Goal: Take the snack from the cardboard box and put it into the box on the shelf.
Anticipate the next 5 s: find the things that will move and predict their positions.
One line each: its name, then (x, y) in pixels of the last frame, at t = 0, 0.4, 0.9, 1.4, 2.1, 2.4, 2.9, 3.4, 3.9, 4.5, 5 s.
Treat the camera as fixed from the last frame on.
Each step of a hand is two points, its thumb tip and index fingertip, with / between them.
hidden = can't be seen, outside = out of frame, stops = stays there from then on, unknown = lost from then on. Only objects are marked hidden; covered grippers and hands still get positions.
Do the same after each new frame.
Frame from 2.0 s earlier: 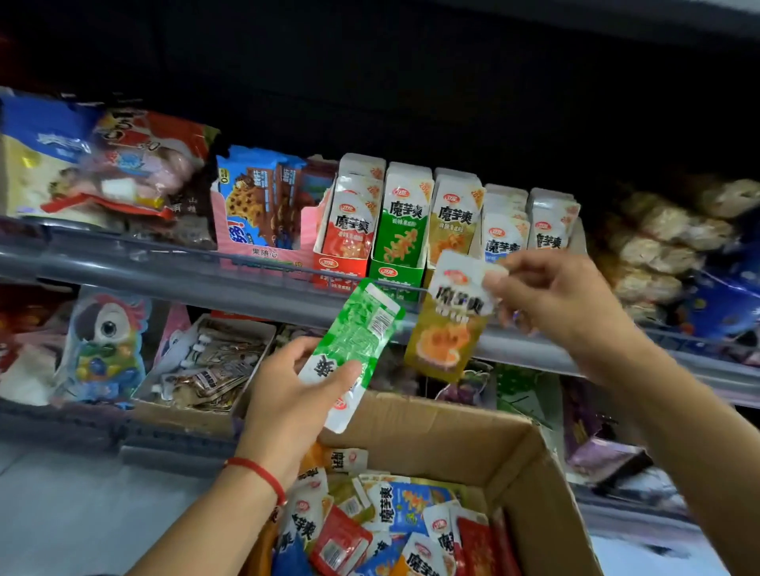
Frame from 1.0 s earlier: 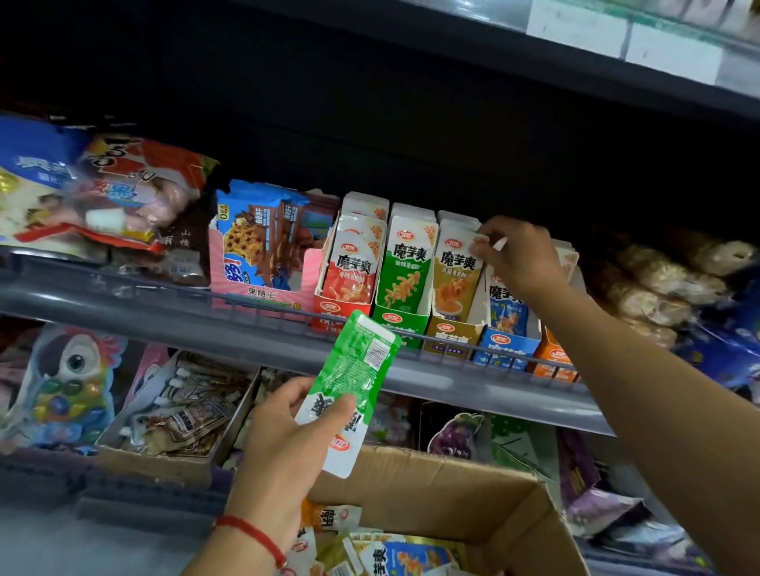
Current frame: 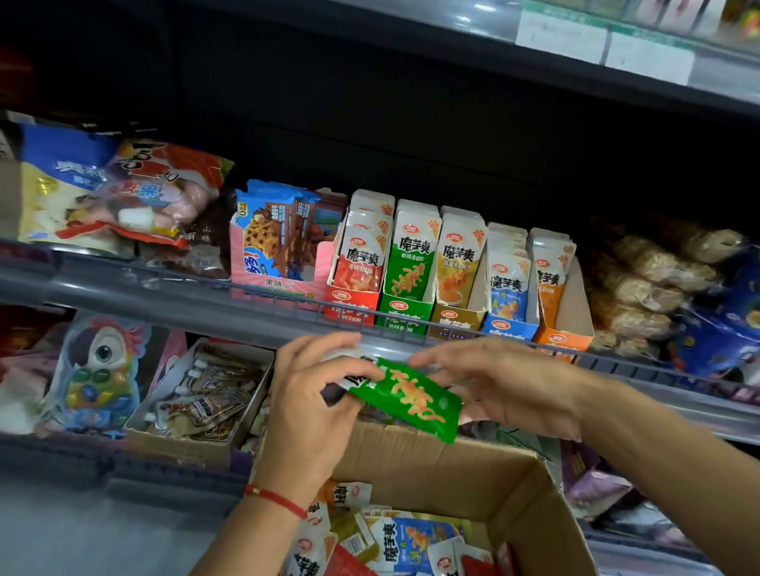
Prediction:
green konjac snack packet: (399, 394) (391, 401) (437, 241) (414, 260) stops
orange konjac snack packet: hidden hidden hidden hidden (289, 490) (289, 490) (289, 490) (285, 494) (302, 499) (431, 496) (453, 479)
red konjac snack packet: hidden hidden hidden hidden hidden hidden hidden hidden (309, 479) (380, 465) (392, 484)
left hand: (362, 394)/(384, 373) (372, 379)/(359, 349) (350, 373)/(341, 339) (340, 375)/(337, 341) (281, 409)/(298, 393) (282, 411)/(295, 392) (282, 406)/(292, 387) (279, 433)/(284, 406) (282, 428)/(289, 402) (387, 521)/(401, 453) (417, 490)/(404, 435)
right hand: (431, 365)/(409, 372) (408, 440)/(412, 400) (473, 208)/(472, 195) (432, 227)/(434, 213) (335, 482)/(339, 456) (313, 497)/(309, 446) (317, 502)/(300, 454) (312, 515)/(302, 463) (314, 503)/(317, 467) (457, 440)/(450, 459) (436, 521)/(425, 469)

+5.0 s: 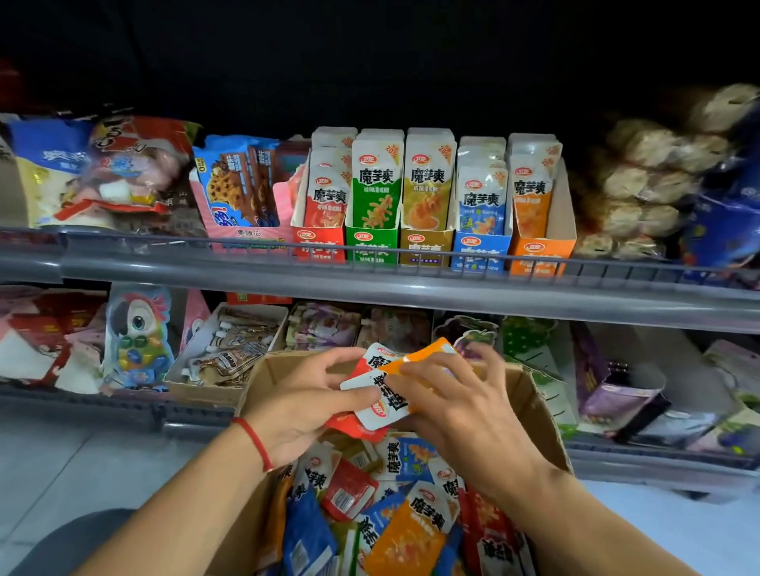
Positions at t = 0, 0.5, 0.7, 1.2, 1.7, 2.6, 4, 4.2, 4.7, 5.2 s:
orange konjac snack packet: (398, 382) (427, 387) (422, 392) (572, 166) (539, 196) (532, 194) stops
red konjac snack packet: (360, 398) (385, 361) (395, 362) (386, 341) (380, 331) (374, 315) (325, 200) stops
red konjac snack packet: (347, 489) (347, 489) (347, 489) (347, 489) (347, 489) (347, 489) (347, 489) (347, 489) (347, 489) (401, 419)
left hand: (381, 400)/(375, 356) (393, 373)/(392, 354) (411, 416)/(404, 363) (383, 354)/(377, 318) (379, 339)/(373, 306) (349, 330)/(341, 295) (276, 315)/(278, 293) (286, 353)/(295, 336) (301, 382)/(311, 366) (368, 406)/(349, 374)
right hand: (404, 427)/(390, 383) (443, 373)/(440, 351) (445, 363)/(450, 352) (628, 121)/(620, 130) (557, 151)/(559, 142) (408, 275)/(407, 262) (320, 209)/(313, 201) (337, 369)/(328, 367) (316, 463)/(347, 461) (407, 379)/(402, 380)

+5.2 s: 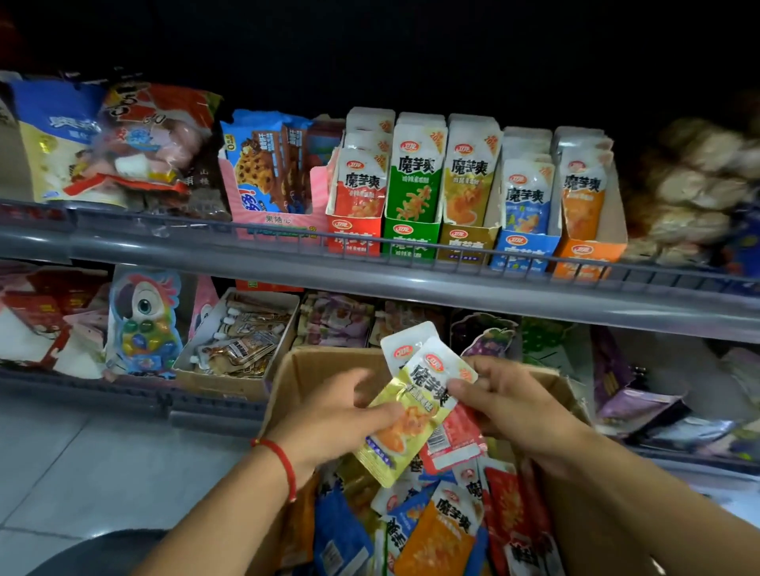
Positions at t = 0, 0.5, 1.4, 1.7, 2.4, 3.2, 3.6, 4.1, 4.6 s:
yellow konjac snack packet: (412, 412) (438, 391) (514, 137) (470, 181) (470, 173) stops
red konjac snack packet: (444, 425) (455, 370) (447, 484) (447, 484) (442, 526) (471, 437) (442, 385) (479, 342) (398, 137)
orange konjac snack packet: (439, 532) (439, 532) (439, 532) (439, 532) (439, 532) (423, 432) (403, 393) (376, 373) (317, 346)
left hand: (411, 411)/(383, 374) (435, 411)/(428, 375) (404, 355)/(405, 342) (393, 345)/(394, 331) (395, 428)/(406, 416) (428, 410)/(406, 371) (397, 377)/(392, 355) (360, 325)/(355, 326) (315, 306)/(312, 312)
right hand: (450, 384)/(442, 383) (489, 373)/(484, 367) (560, 97)/(560, 87) (490, 143)/(491, 128) (461, 518)/(427, 472) (444, 427)/(447, 408) (470, 410)/(465, 397) (530, 329)/(527, 338) (431, 92)/(440, 92)

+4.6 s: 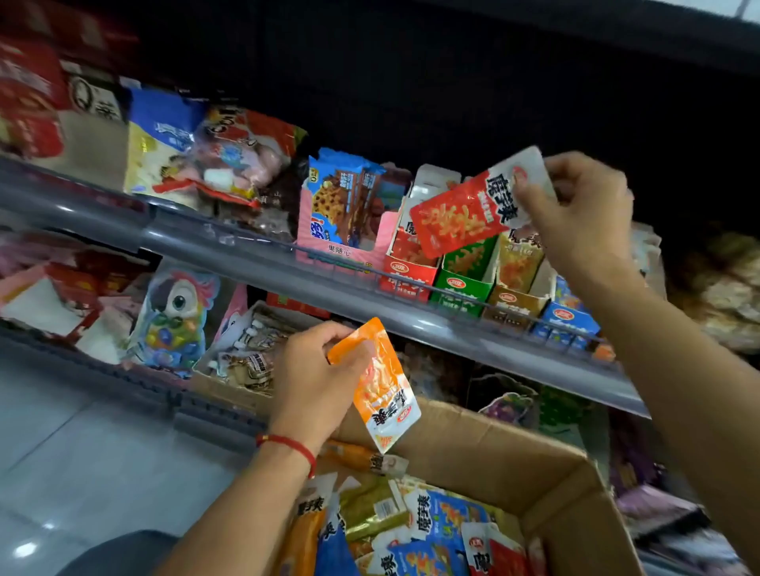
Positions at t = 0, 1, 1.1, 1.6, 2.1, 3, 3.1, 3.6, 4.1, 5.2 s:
red konjac snack packet: (481, 204) (421, 234) stops
orange konjac snack packet: (376, 384) (450, 352) (476, 379) (633, 352) (646, 280) (630, 288) stops
pair of red konjac snack packets: (496, 555) (496, 555) (496, 555) (496, 555) (496, 555) (496, 555) outside outside (473, 430) (478, 465)
left hand: (368, 341)/(365, 346) (409, 370)/(404, 350) (442, 410)/(433, 377) (636, 307)/(654, 293) (650, 239)/(658, 231) (494, 572)/(499, 567) outside/(489, 572) (506, 546)/(518, 541) (467, 410)/(452, 388) (486, 471)/(489, 430)
right hand: (520, 172)/(525, 173) (504, 359)/(508, 345) (529, 378)/(524, 372) (678, 356)/(673, 354) outside (634, 402)/(623, 400) (626, 409)/(615, 405) (629, 406)/(619, 400) (498, 469)/(518, 448) (508, 434)/(525, 390)

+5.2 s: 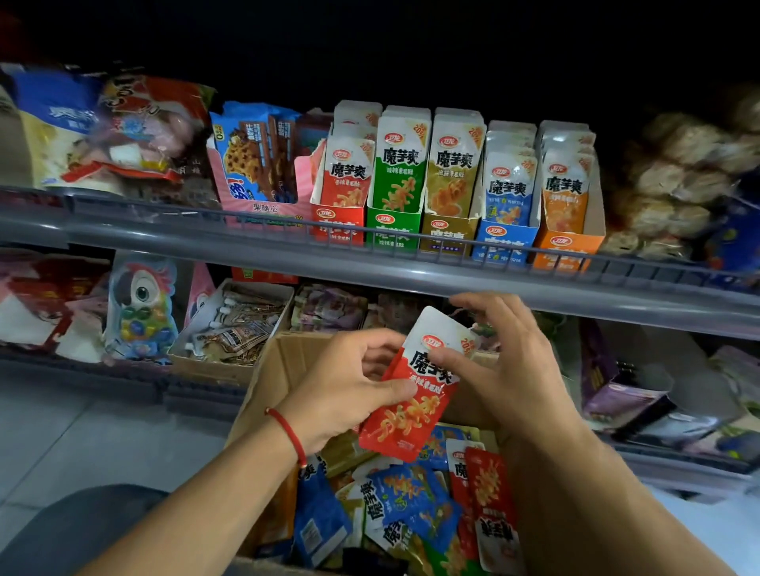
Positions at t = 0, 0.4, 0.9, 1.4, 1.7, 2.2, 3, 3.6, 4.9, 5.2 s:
pair of red konjac snack packets: (416, 386) (393, 340) (353, 107) (351, 146) (345, 167) stops
pair of blue konjac snack packets: (407, 499) (407, 499) (407, 499) (407, 499) (407, 499) (407, 499) (421, 504) (407, 465) (425, 339) (462, 310)
left hand: (419, 389)/(419, 352) (390, 333)/(384, 287) (278, 269)/(266, 239) (266, 270)/(255, 236) (277, 272)/(268, 240) (332, 361)/(346, 344) (350, 369)/(361, 356) (360, 383)/(370, 361) (428, 362)/(415, 339) (458, 260)/(462, 252)
right hand: (435, 352)/(452, 308) (398, 327)/(405, 291) (364, 99)/(381, 65) (360, 134)/(363, 83) (351, 160)/(348, 118) (360, 393)/(355, 383) (421, 534)/(430, 475) (400, 482)/(411, 453) (431, 352)/(428, 343) (468, 331)/(472, 324)

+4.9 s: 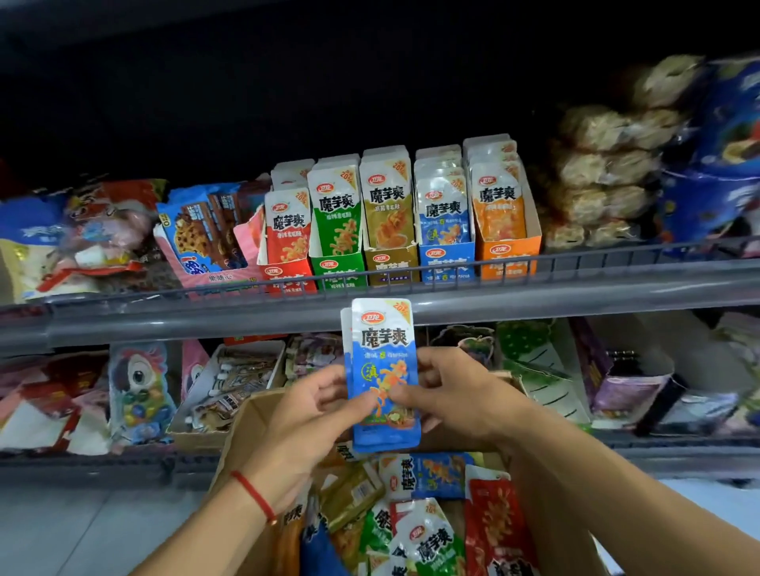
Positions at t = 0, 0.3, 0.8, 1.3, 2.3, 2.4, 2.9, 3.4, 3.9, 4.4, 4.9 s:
pair of blue konjac snack packets: (384, 374) (413, 338) (435, 160) (449, 207) (442, 208) stops
pair of red konjac snack packets: (496, 523) (496, 523) (496, 523) (496, 523) (511, 574) (513, 571) (416, 464) (411, 388) (390, 396) (375, 394) (303, 327)
left hand: (382, 399)/(372, 377) (392, 291)/(396, 283) (413, 126)/(414, 122) (435, 189)/(434, 162) (368, 457)/(384, 441) (368, 458)/(383, 440) (384, 474)/(393, 442) (359, 446)/(351, 413) (371, 453)/(372, 393) (377, 433)/(366, 390) (308, 351)/(294, 309)
right hand: (386, 388)/(384, 379) (417, 359)/(423, 351) (568, 231)/(551, 245) (533, 244)/(531, 254) (466, 522)/(464, 505) (461, 522)/(464, 510) (417, 447)/(407, 433) (455, 359)/(462, 362) (409, 395)/(429, 416) (385, 375)/(403, 325) (319, 318)/(324, 290)

